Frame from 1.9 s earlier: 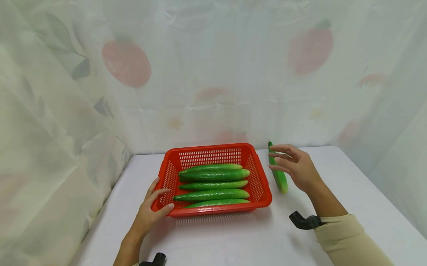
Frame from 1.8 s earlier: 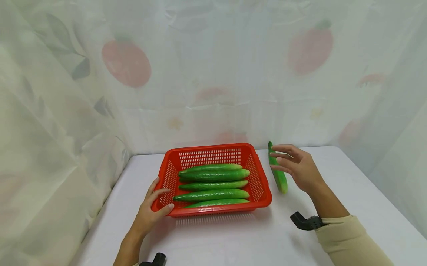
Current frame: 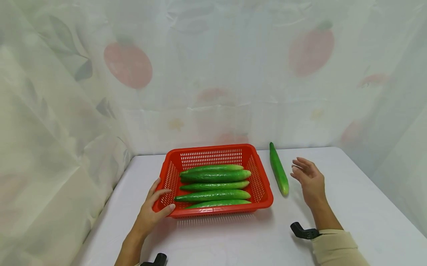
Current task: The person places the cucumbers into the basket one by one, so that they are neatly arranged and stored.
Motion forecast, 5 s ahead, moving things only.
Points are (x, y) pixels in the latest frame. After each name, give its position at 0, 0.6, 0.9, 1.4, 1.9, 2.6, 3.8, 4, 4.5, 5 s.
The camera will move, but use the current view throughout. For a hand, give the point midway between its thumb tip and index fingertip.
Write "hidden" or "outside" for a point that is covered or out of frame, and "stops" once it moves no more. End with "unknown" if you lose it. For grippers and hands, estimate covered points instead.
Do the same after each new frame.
green cucumber with pale tip: (278, 170) (278, 170) (278, 170) (278, 170) (276, 169) (282, 168) (271, 152) (263, 153) (241, 159) (225, 168)
right hand: (291, 163) (288, 168) (285, 173) (279, 178) (279, 180) (295, 176) (294, 160) (289, 158) (271, 158) (252, 162)

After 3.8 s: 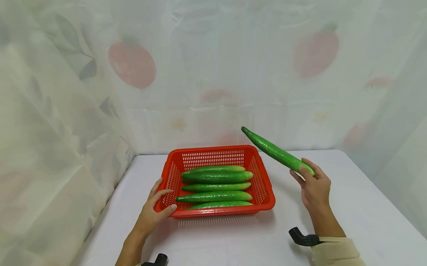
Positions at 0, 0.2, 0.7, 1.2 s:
green cucumber with pale tip: (278, 154) (272, 154) (252, 159) (232, 168)
right hand: (296, 162) (291, 160) (273, 160) (254, 163)

